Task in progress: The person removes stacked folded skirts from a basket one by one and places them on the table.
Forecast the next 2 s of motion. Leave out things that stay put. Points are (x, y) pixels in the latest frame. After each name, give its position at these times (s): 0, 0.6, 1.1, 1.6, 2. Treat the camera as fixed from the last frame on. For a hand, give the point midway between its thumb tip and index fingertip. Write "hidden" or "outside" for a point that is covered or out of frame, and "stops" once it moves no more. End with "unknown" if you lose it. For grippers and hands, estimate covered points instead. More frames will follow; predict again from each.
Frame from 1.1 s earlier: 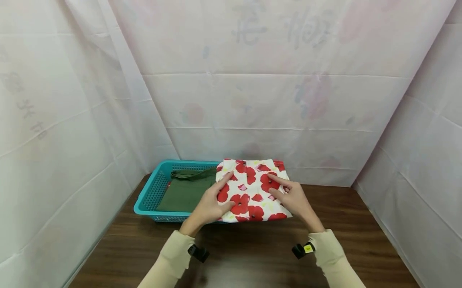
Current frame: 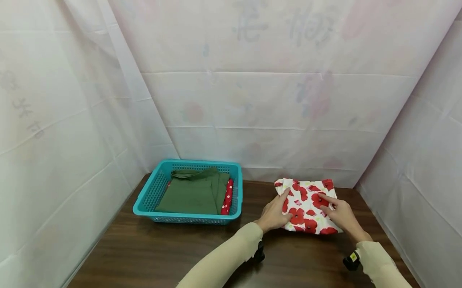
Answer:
white skirt with red flowers: (307, 206) (324, 206) stops
left hand: (287, 201) (301, 205) (303, 217) unknown
right hand: (315, 201) (330, 202) (341, 206) (344, 202) (323, 189)

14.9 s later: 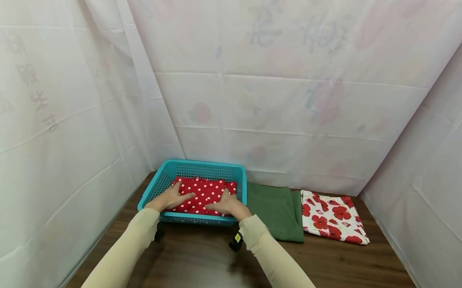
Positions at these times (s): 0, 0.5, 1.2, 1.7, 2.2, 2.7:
red polka-dot skirt: (202, 197) (199, 196) (194, 196) (193, 197) (193, 196) (192, 191)
left hand: (179, 191) (170, 188) (168, 188) (171, 200) (171, 196) (170, 187)
right hand: (210, 199) (214, 199) (202, 198) (197, 201) (198, 200) (201, 187)

